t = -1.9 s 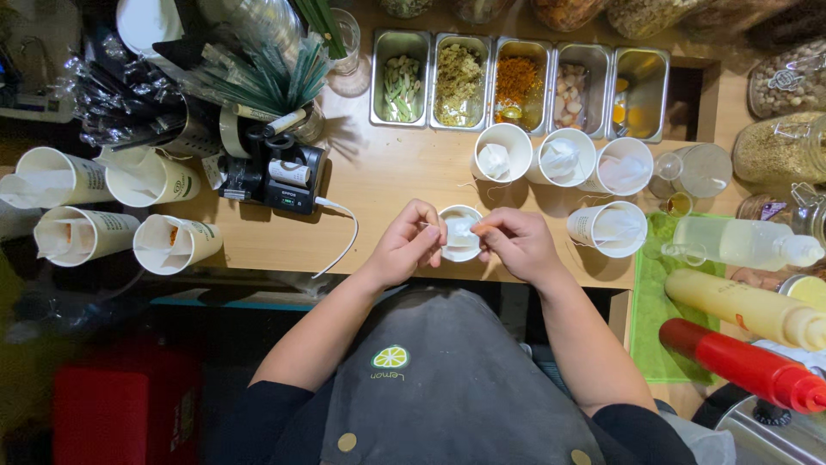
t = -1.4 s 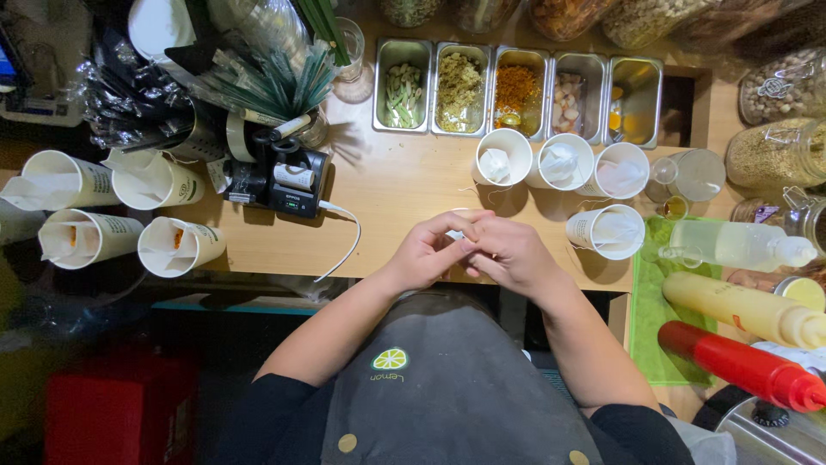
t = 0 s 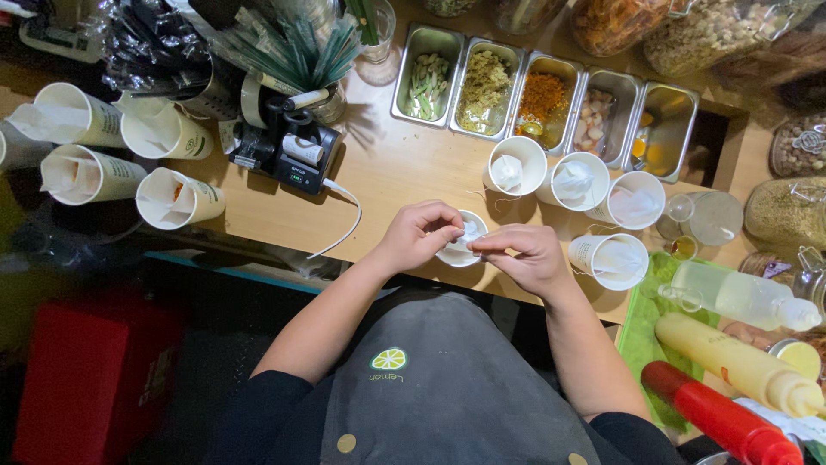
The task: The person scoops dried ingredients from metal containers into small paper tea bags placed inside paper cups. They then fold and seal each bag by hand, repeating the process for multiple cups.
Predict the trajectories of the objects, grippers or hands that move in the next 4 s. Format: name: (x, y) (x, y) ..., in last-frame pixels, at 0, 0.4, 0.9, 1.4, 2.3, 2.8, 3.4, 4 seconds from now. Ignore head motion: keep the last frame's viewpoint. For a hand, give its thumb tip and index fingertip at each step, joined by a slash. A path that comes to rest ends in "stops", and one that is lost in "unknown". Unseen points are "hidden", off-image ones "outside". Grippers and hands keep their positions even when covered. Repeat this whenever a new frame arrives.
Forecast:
white paper cup: (461, 239) (461, 239) (458, 230) (520, 241) (531, 252) stops
white paper cup: (178, 199) (178, 199) (178, 199) (188, 196) (425, 232) stops
white drawstring tea bag: (465, 236) (457, 234) (532, 252) stops
white drawstring tea bag: (168, 198) (168, 198) (168, 198) (168, 198) (429, 237) (432, 232) (429, 232) (425, 223)
left hand: (455, 231)/(457, 230) (426, 200)/(426, 199) (389, 277)/(390, 263) (237, 214)/(161, 176) (423, 263)/(430, 214) (420, 224)/(419, 220) (442, 275)/(442, 265) (429, 231)/(428, 221)
right hand: (486, 254)/(476, 245) (508, 239)/(503, 244) (464, 282)/(466, 227) (504, 269)/(511, 217) (443, 274)/(460, 240) (461, 253)/(463, 249) (463, 283)/(450, 282) (434, 234)/(433, 199)

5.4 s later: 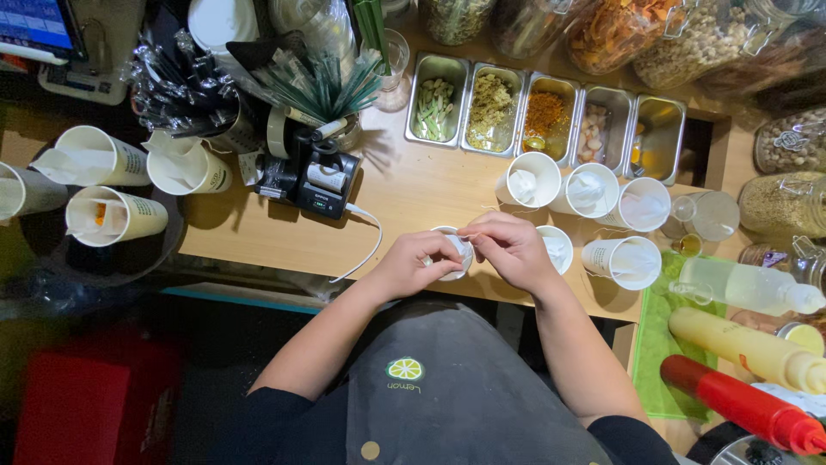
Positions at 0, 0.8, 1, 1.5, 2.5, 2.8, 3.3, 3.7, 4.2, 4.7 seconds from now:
white drawstring tea bag: (457, 249) (443, 248) (445, 253) (453, 259) (452, 280) (447, 276) (450, 261) (454, 254) (444, 216) (438, 217)
left hand: (454, 268)/(453, 262) (441, 234)/(440, 231) (441, 243)/(440, 240) (445, 244)/(441, 240) (452, 255)/(461, 255) (442, 243)/(451, 243) (420, 225)/(426, 225) (459, 245)/(464, 237) (438, 212)/(437, 204) (440, 221)/(435, 212)
right hand: (471, 241)/(462, 235) (465, 258)/(453, 248) (465, 257)/(458, 247) (489, 275)/(484, 275) (481, 271)/(473, 268) (479, 269)/(471, 265) (491, 249)/(483, 237) (463, 254)/(464, 249) (456, 195)/(445, 193) (456, 173)/(452, 178)

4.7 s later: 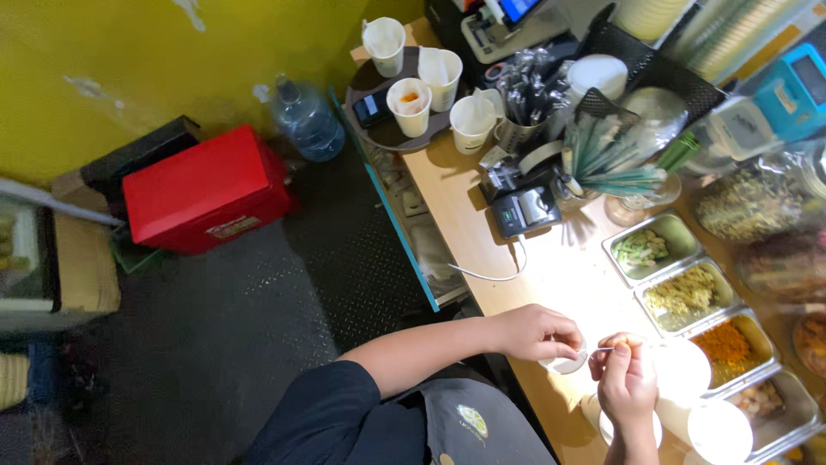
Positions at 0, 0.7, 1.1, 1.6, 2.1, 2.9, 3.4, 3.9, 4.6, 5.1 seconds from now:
white paper cup: (607, 420) (607, 420) (607, 420) (607, 420) (607, 420) outside outside stops
white paper cup: (565, 357) (565, 357) (565, 357) (565, 357) (565, 357) (565, 357) (642, 449) (633, 445) stops
white paper cup: (410, 106) (410, 106) (410, 106) (410, 106) (410, 106) (410, 106) (410, 106) (410, 106) (398, 160) (493, 298)
white drawstring tea bag: (569, 355) (568, 394) (566, 401) (565, 394) (567, 393) (637, 448) stops
left hand: (573, 359)/(574, 349) (545, 400)/(545, 393) (553, 388)/(552, 385) (559, 375)/(557, 372) (557, 375)/(555, 371) (485, 383)/(524, 349) (566, 451)/(624, 411) (439, 195)/(419, 165) (407, 183)/(380, 132) (472, 332)/(491, 279)
right hand: (617, 344)/(610, 344) (622, 390)/(617, 387) (557, 414)/(552, 405) (566, 402)/(571, 387) (580, 410)/(579, 401) outside outside outside (437, 364)/(435, 356) (465, 357)/(511, 328)

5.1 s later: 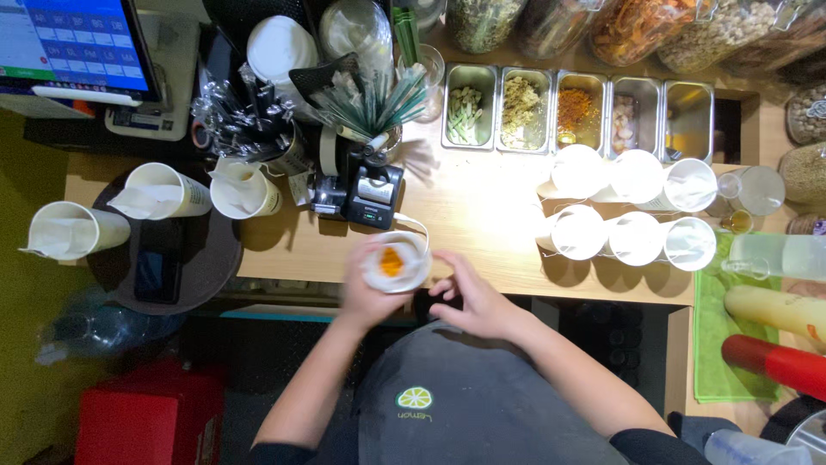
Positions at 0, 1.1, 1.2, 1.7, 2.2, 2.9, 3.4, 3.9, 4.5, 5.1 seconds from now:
white paper cup: (398, 261) (484, 238) stops
white drawstring tea bag: (391, 264) (466, 230) (469, 230) (472, 236) (475, 224) (472, 231) (481, 227) (476, 233) (476, 233) (471, 229)
left hand: (418, 289)/(382, 244) (449, 218)/(451, 213) (454, 214)/(456, 209) (475, 262)/(483, 255) (470, 230)/(468, 221) (442, 211)/(451, 207) (483, 231)/(488, 224) (471, 224)/(474, 219) (474, 222)/(475, 221) (456, 212)/(456, 212)
right hand: (435, 309)/(433, 254) (479, 247)/(482, 246) (483, 262)/(484, 263) (491, 288)/(484, 288) (483, 233)/(481, 201) (505, 221)/(500, 217) (505, 227)/(490, 225) (487, 222)/(480, 217) (498, 241)/(490, 231) (502, 231)/(498, 229)

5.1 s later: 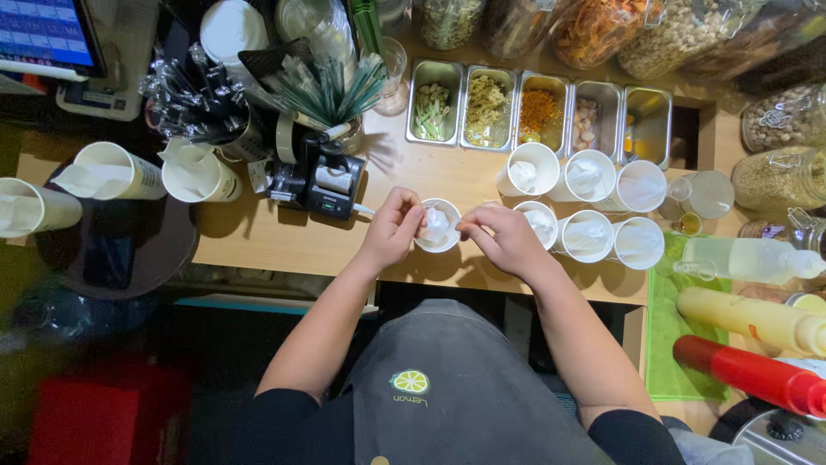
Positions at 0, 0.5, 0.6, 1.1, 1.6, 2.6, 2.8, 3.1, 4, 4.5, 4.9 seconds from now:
white drawstring tea bag: (435, 225) (425, 221) (436, 236) (441, 241) (434, 236) (426, 234) (424, 239) (469, 165) stops
left hand: (421, 207)/(421, 208) (421, 223)/(422, 218) (431, 229)/(437, 222) (445, 242)/(446, 237) (430, 224)/(431, 221) (415, 205)/(417, 206) (394, 189)/(392, 196) (396, 287)/(394, 267) (441, 231)/(422, 192) (353, 285)/(328, 246) (332, 278)/(324, 248)
right hand: (464, 227)/(460, 225) (433, 243)/(437, 227) (435, 250)/(435, 241) (460, 216)/(455, 212) (446, 237)/(443, 233) (454, 233)/(449, 236) (456, 259)/(454, 256) (456, 330)/(451, 303) (475, 325)/(465, 302) (325, 314)/(327, 292) (343, 278)/(341, 278)

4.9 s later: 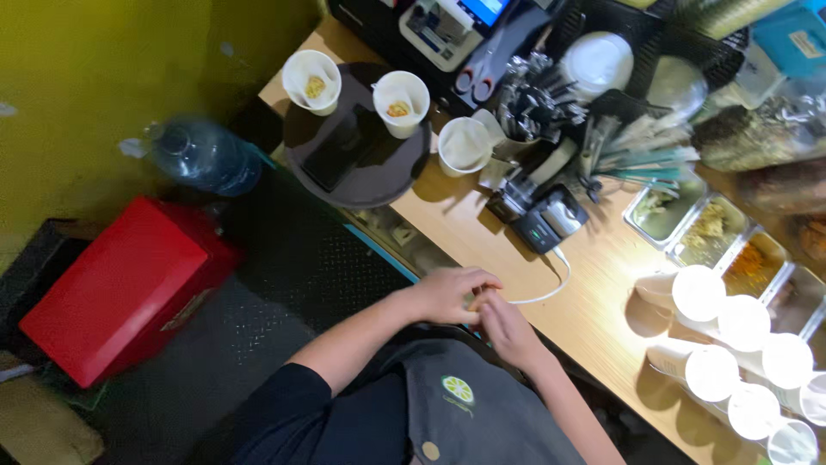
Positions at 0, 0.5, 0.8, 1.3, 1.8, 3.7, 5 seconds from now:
white paper cup: (401, 103) (402, 108) (384, 184) (596, 340) (615, 334) (632, 356) (632, 356)
white drawstring tea bag: (398, 105) (398, 105) (398, 105) (398, 105) (584, 331) (567, 340) (600, 346)
left hand: (482, 308)/(490, 277) (430, 126)/(374, 69) (418, 208)/(369, 152) (568, 365)/(579, 308) (568, 336)/(572, 328) unknown
right hand: (483, 310)/(477, 307) (505, 341)/(505, 321) (498, 367)/(497, 351) (569, 362)/(601, 330) (586, 372)/(625, 338) (550, 370)/(538, 365) (593, 405)/(582, 408)

